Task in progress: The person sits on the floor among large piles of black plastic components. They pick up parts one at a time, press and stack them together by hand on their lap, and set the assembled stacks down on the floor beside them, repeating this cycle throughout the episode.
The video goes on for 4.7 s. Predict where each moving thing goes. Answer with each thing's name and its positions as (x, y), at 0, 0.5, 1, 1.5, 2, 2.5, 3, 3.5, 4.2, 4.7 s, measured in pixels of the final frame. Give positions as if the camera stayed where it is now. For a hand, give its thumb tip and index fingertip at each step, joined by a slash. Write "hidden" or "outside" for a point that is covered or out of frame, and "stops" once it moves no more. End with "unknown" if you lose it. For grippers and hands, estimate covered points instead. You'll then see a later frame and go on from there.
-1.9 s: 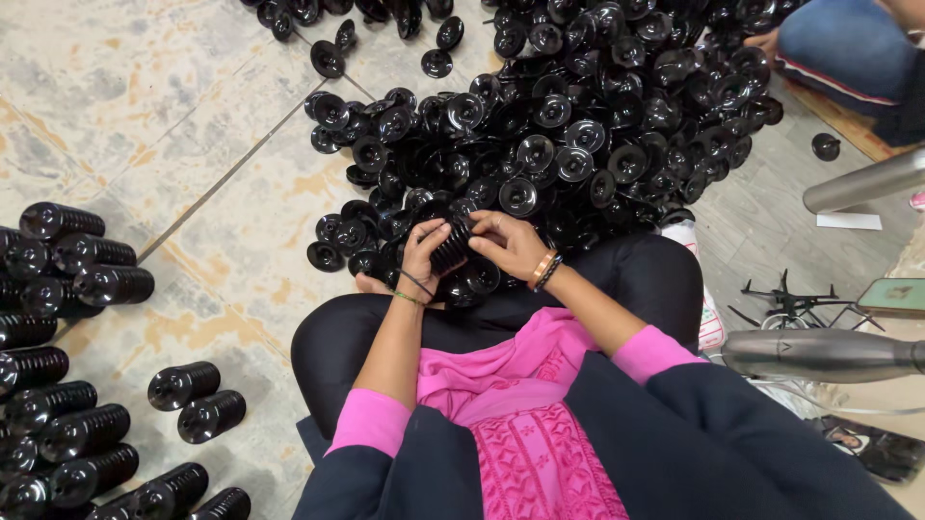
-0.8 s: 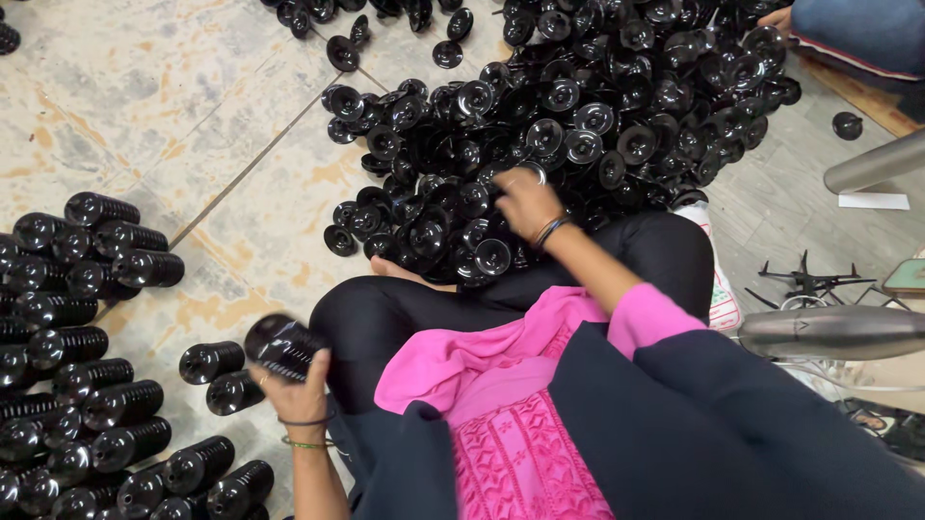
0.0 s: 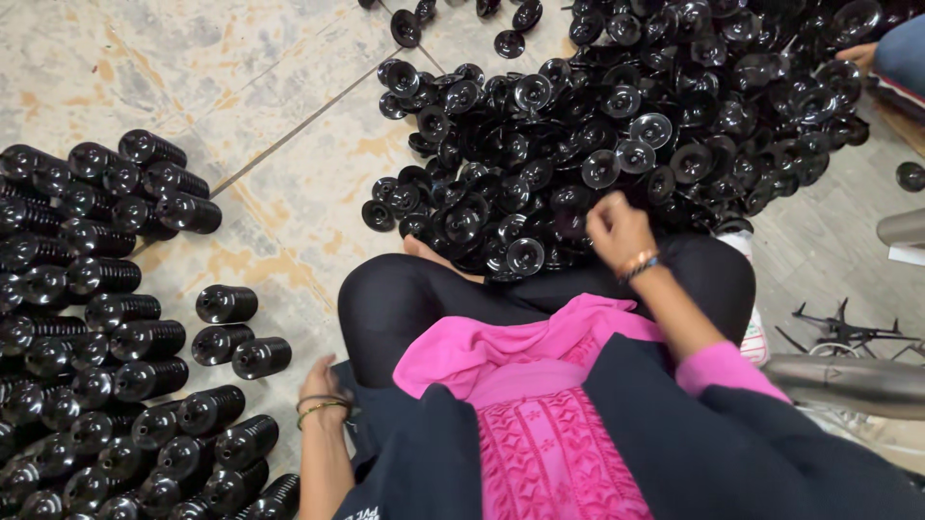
stack of black plastic discs: hidden hidden hidden (537, 233) (530, 239) (525, 255) (492, 229) (505, 239) stops
left hand: (336, 348)/(314, 360) (445, 229)/(390, 166) (497, 210)/(484, 193) (528, 201)/(534, 195) (518, 204)/(546, 212) (525, 235)/(525, 234) (472, 200)/(495, 196) (488, 211)/(510, 206) (452, 230)/(430, 213) (482, 231)/(480, 212)
right hand: (591, 213)/(600, 211) (555, 258)/(552, 241) (567, 256)/(567, 247) (602, 222)/(598, 204) (541, 260)/(542, 229) (538, 258)/(535, 243) (571, 193)/(577, 180) (523, 243)/(518, 226) (560, 229)/(553, 221) (529, 247)/(526, 236)

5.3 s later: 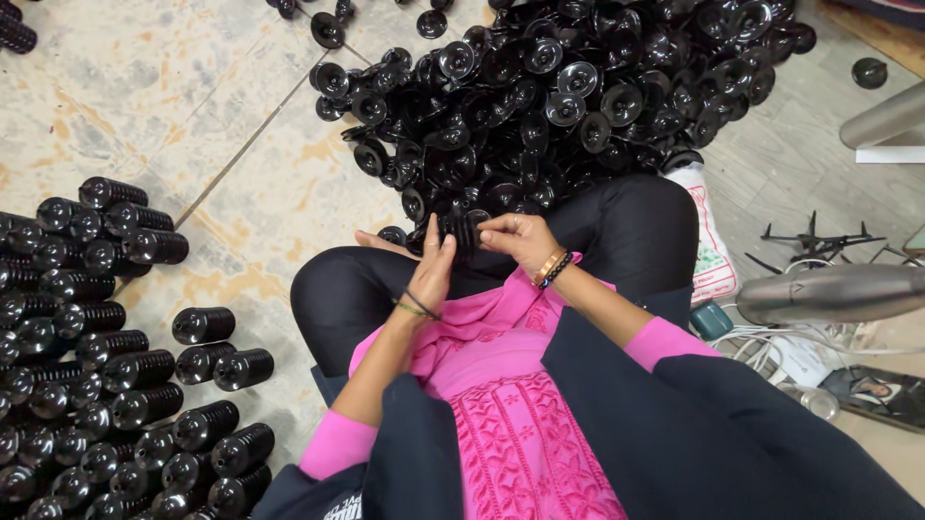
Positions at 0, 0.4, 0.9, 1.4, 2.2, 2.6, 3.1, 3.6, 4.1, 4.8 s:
stack of black plastic discs: (460, 231) (440, 238) (419, 218) (428, 222) (445, 224) (452, 228) (448, 226) (447, 222) (432, 217) (447, 215)
left hand: (451, 238)/(436, 213) (443, 224)/(440, 211) (416, 191)/(415, 191) (420, 200)/(422, 192) (445, 215)/(444, 196) (461, 233)/(454, 205) (460, 230)/(450, 203) (456, 222)/(449, 197) (436, 201)/(429, 190) (452, 215)/(445, 193)
right hand: (489, 235)/(483, 227) (490, 214)/(486, 205) (492, 213)/(484, 177) (488, 188)/(489, 164) (470, 206)/(455, 194) (483, 215)/(469, 209) (487, 222)/(481, 211) (487, 195)/(486, 191) (508, 171)/(510, 159) (484, 206)/(476, 197)

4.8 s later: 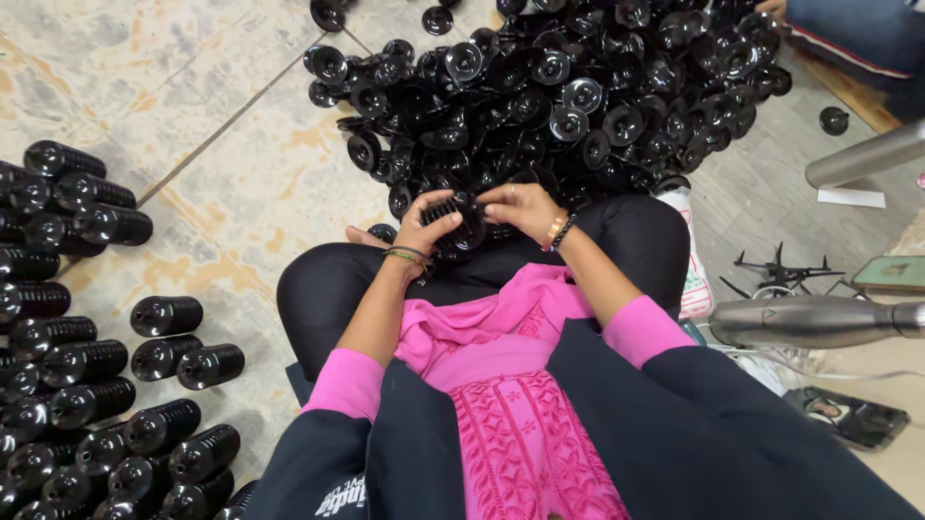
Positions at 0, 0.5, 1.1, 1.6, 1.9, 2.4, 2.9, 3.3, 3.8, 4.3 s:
stack of black plastic discs: (452, 220) (452, 221) (417, 208) (443, 218) (447, 222) (433, 210) (454, 214) (457, 224) (457, 218) (437, 217)
left hand: (459, 220)/(452, 197) (461, 224)/(454, 201) (414, 191)/(405, 180) (446, 206)/(438, 190) (454, 219)/(447, 199) (422, 190)/(418, 185) (437, 197)/(443, 196) (441, 201)/(449, 200) (424, 188)/(439, 192) (430, 224)/(444, 215)
right hand: (490, 213)/(481, 203) (492, 215)/(483, 208) (465, 224)/(476, 200) (497, 190)/(501, 181) (483, 215)/(473, 203) (495, 210)/(504, 166) (489, 192)/(486, 180) (493, 215)/(483, 201) (497, 194)/(493, 177) (463, 223)/(453, 184)

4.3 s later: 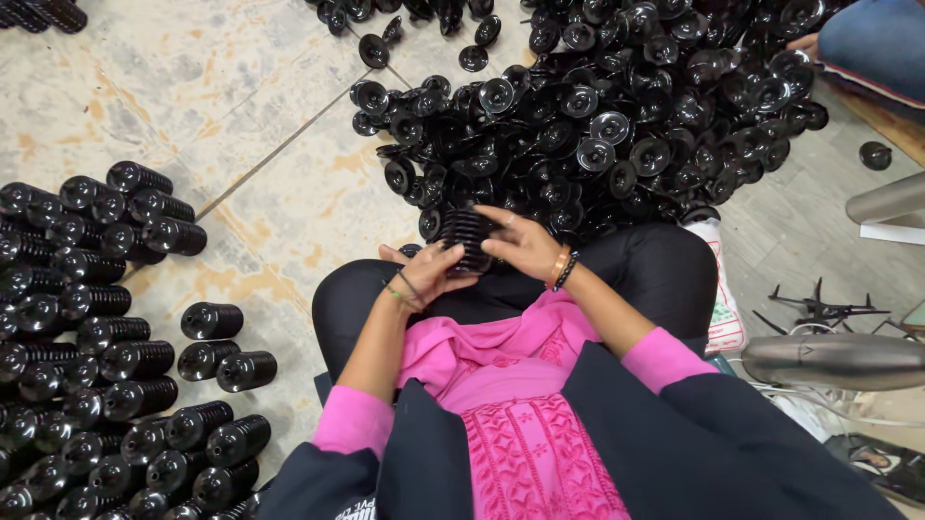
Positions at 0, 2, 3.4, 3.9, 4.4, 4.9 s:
stack of black plastic discs: (464, 238) (277, 361) stops
stack of black plastic discs: hidden hidden (461, 235) (450, 225) (460, 225) (444, 217)
left hand: (458, 244)/(472, 236) (314, 332)/(299, 325) (460, 218)/(448, 213) (429, 193)/(448, 199) (437, 199)/(461, 204) (451, 200)/(438, 194)
right hand: (488, 245)/(481, 207) (691, 476)/(639, 478) (491, 257)/(485, 232) (509, 166)/(509, 163) (476, 223)/(473, 199) (470, 173)/(467, 156)

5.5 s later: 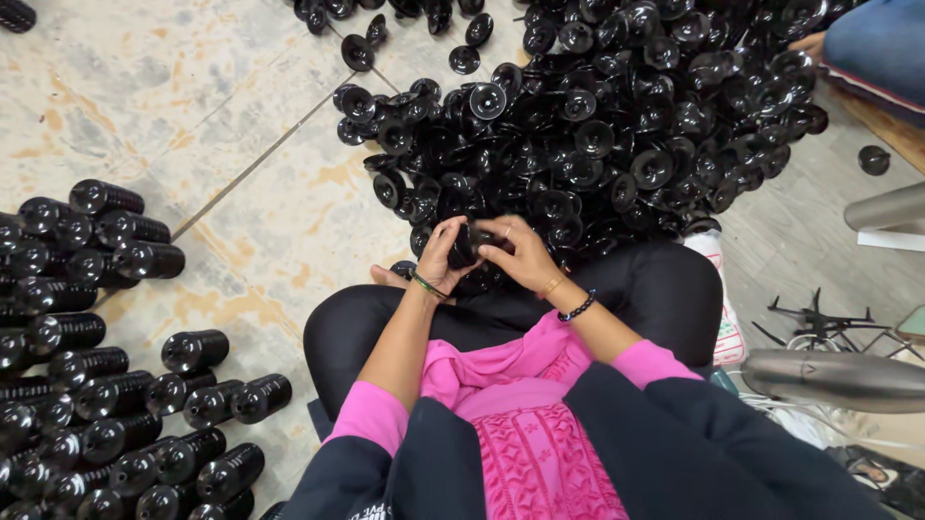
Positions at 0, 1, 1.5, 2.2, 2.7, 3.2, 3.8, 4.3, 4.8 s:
stack of black plastic discs: (464, 244) (448, 240) (465, 250) (465, 248) (466, 242) (470, 242) (455, 247) (436, 237) (465, 242)
left hand: (453, 222)/(461, 218) (440, 216)/(444, 214) (468, 240)/(468, 228) (464, 228)/(463, 226) (447, 218)/(462, 207) (448, 219)/(464, 211) (464, 229)/(451, 220) (438, 217)/(425, 214) (461, 228)/(461, 219)
right hand: (484, 252)/(479, 226) (488, 203)/(491, 179) (488, 250)/(480, 237) (486, 258)/(484, 238) (489, 237)/(486, 225) (479, 248)/(486, 229) (469, 254)/(473, 231) (475, 197)/(485, 195) (496, 250)/(493, 221)

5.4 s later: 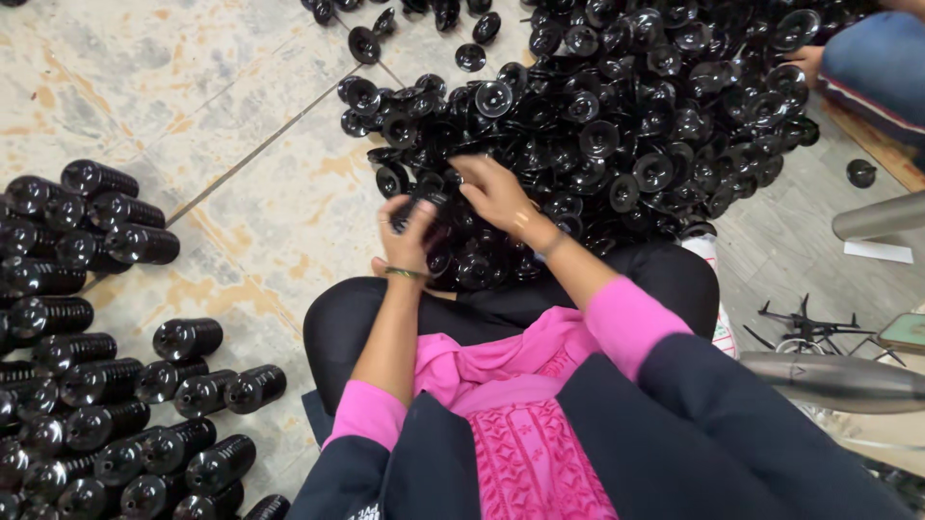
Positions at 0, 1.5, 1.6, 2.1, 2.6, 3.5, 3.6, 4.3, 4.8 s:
stack of black plastic discs: (421, 215) (459, 227) (462, 230) (471, 231) (472, 234) (264, 237) (257, 264) stops
left hand: (426, 210)/(405, 202) (465, 225)/(450, 210) (467, 225)/(455, 210) (484, 238)/(463, 213) (474, 234)/(462, 213) (299, 236)/(241, 223) (288, 257)/(226, 256) (399, 172)/(351, 141) (392, 146)/(374, 133)
right hand: (463, 188)/(455, 161) (494, 241)/(494, 212) (502, 236)/(499, 211) (512, 233)/(507, 223) (509, 231)/(504, 225) (477, 185)/(474, 164) (452, 168)/(445, 141) (473, 171)/(461, 160) (474, 160)/(457, 149)

